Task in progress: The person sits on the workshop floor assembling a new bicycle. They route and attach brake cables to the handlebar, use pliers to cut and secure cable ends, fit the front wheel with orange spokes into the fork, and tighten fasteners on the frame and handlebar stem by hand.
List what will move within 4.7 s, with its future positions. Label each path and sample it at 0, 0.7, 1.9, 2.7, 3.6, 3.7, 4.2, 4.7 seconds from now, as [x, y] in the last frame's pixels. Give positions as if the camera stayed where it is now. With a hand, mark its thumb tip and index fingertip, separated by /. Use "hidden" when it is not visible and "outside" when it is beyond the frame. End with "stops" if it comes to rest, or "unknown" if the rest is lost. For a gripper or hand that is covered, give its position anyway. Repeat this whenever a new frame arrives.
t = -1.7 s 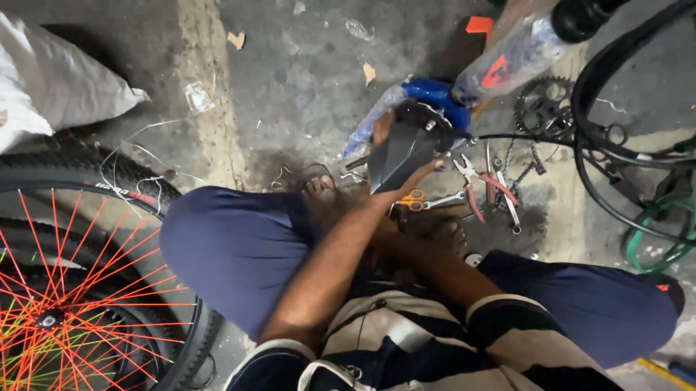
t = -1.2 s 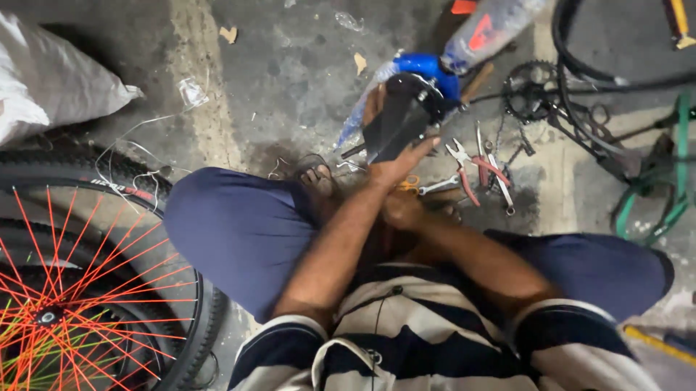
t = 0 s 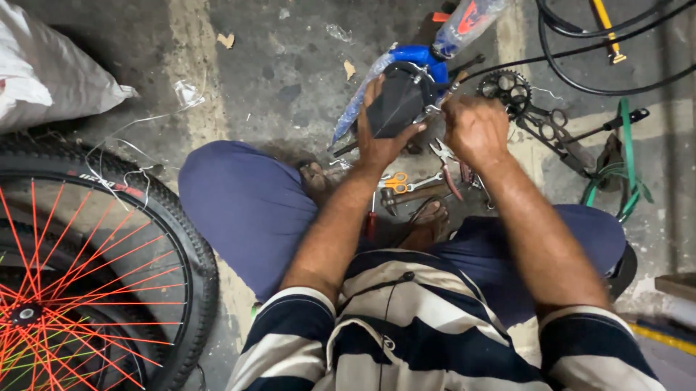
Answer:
blue plastic-wrapped bicycle frame: [465, 24] [472, 20] [463, 18] [462, 12] outside outside outside outside
small steel spanner: [435, 108] [461, 105] [422, 133] hidden [442, 201] [442, 201] hidden hidden
black brake cable: [576, 85] [576, 85] [576, 85] [576, 85] [576, 85] [521, 24] [513, 26] [400, 98]
left hand: [426, 129]/[379, 77] [426, 130]/[381, 76] [422, 128]/[388, 78] [426, 127]/[394, 78] outside outside outside outside
right hand: [448, 121]/[446, 113] [451, 122]/[464, 99] [421, 133]/[425, 128] [430, 115]/[433, 115] [475, 59]/[475, 55] [510, 4]/[503, 4] outside outside

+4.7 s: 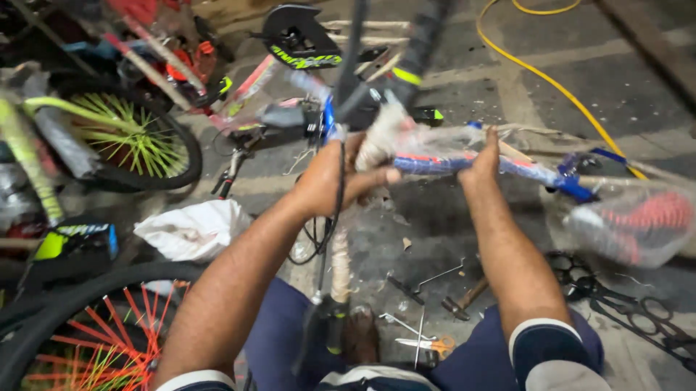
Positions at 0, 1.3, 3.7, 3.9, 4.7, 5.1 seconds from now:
blue plastic-wrapped bicycle frame: [451, 157] [510, 177] hidden [415, 224] [390, 223] [390, 222]
black brake cable: [310, 244] hidden [285, 234] [293, 239] [292, 255] [285, 255]
left hand: [392, 179]/[387, 154] [266, 107]/[249, 110] [291, 235]/[291, 237] [295, 238]/[295, 240] [291, 250]/[278, 249] [279, 249]/[281, 247]
right hand: [497, 120]/[472, 119] [496, 164]/[494, 159] unknown

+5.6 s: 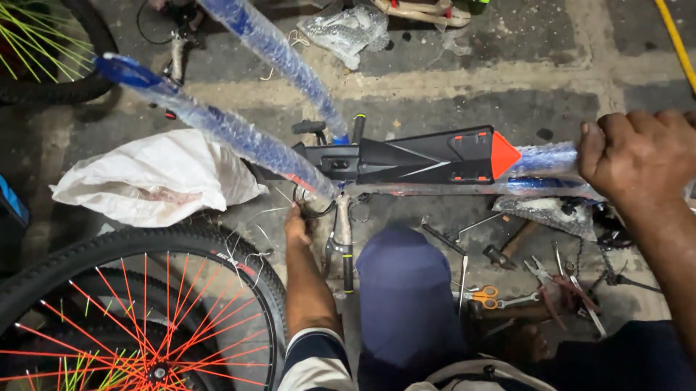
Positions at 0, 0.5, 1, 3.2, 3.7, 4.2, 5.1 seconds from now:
black brake cable: [309, 204] [308, 202] [315, 200] [315, 258] [274, 296] [284, 308] [332, 270]
left hand: [293, 191]/[304, 189] [305, 183]/[303, 178] [310, 183]/[303, 177] [309, 272]/[308, 263] [195, 300]/[203, 276] [224, 314]/[245, 278] [375, 328]/[371, 313]

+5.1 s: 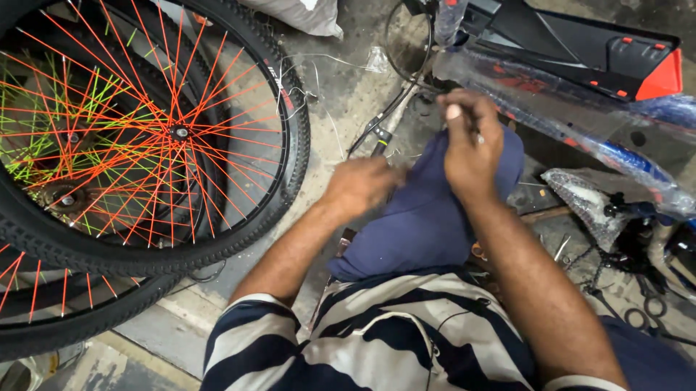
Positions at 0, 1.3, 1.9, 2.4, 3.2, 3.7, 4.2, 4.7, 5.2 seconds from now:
black brake cable: [391, 109] [388, 80] [347, 57] [339, 47] [332, 43] [336, 44] [333, 44] [334, 44] [270, 83]
left hand: [394, 185]/[398, 170] [464, 137]/[468, 79] [423, 133]/[424, 123] [417, 149]/[416, 126] [419, 132]/[411, 115] [421, 131]/[407, 111] [416, 129]/[403, 112] [412, 109]/[408, 105] [399, 82]/[397, 79]
right hand: [456, 106]/[454, 98] [511, 115]/[517, 102] [477, 142]/[492, 118] [482, 124]/[471, 93] [469, 106]/[479, 84] [467, 112]/[474, 105] [467, 109]/[477, 98] [451, 116]/[467, 98] [452, 101]/[464, 93]

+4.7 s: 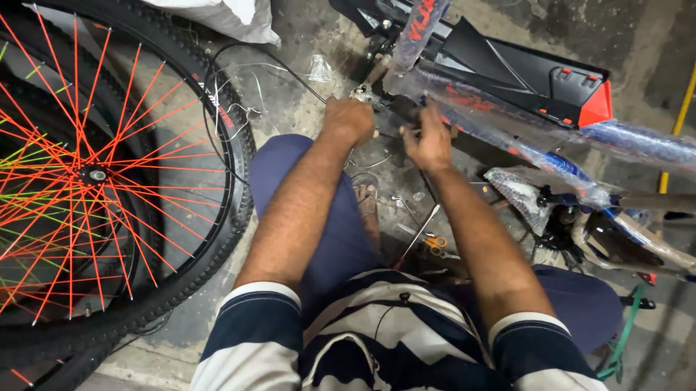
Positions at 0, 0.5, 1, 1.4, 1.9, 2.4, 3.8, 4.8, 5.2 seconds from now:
black brake cable: [277, 60] [209, 107] [253, 97] [288, 90] hidden hidden [271, 64] [283, 68] [289, 68]
orange-handled scissors: [432, 242] [432, 242] [432, 242] [432, 242] [432, 242] [421, 238] [395, 148] [387, 186] [419, 212]
left hand: [367, 126]/[361, 120] [352, 99]/[348, 95] unknown
right hand: [405, 130]/[418, 113] [406, 117]/[416, 109] [431, 229]/[438, 225] [463, 233]/[467, 231] [473, 215]/[479, 214] [413, 232]/[413, 230] [401, 105]/[394, 109] [385, 155]/[389, 152] [414, 211]/[422, 206]

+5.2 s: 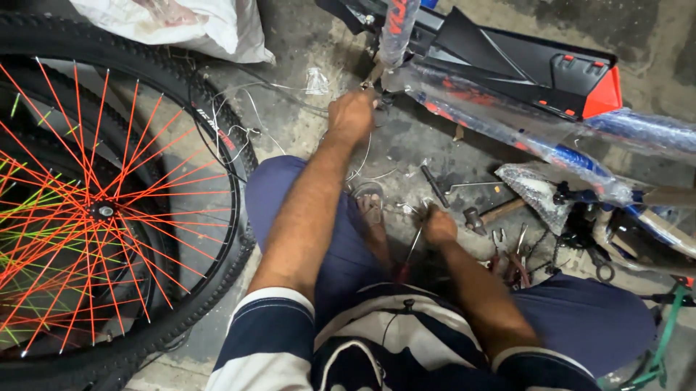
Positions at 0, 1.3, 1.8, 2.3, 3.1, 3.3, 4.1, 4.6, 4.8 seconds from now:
black brake cable: [277, 89] [277, 53] [284, 71] [286, 81] stops
orange-handled scissors: [422, 217] [431, 217] [422, 217] [417, 220] [421, 238] stops
left hand: [371, 105]/[373, 100] [370, 85]/[364, 71] [380, 85]/[378, 77] [393, 84]/[385, 64] [380, 80]/[378, 77] [384, 80]/[379, 78] [380, 86]/[373, 85] [380, 87]/[377, 84] [382, 86]/[379, 84]
right hand: [419, 216]/[427, 210] [427, 214]/[431, 209] [422, 224]/[421, 208] [417, 223]/[415, 205] [435, 143]/[445, 108] [437, 150]/[451, 109] [519, 147]/[554, 139] [477, 132]/[500, 118] [472, 123]/[469, 119]

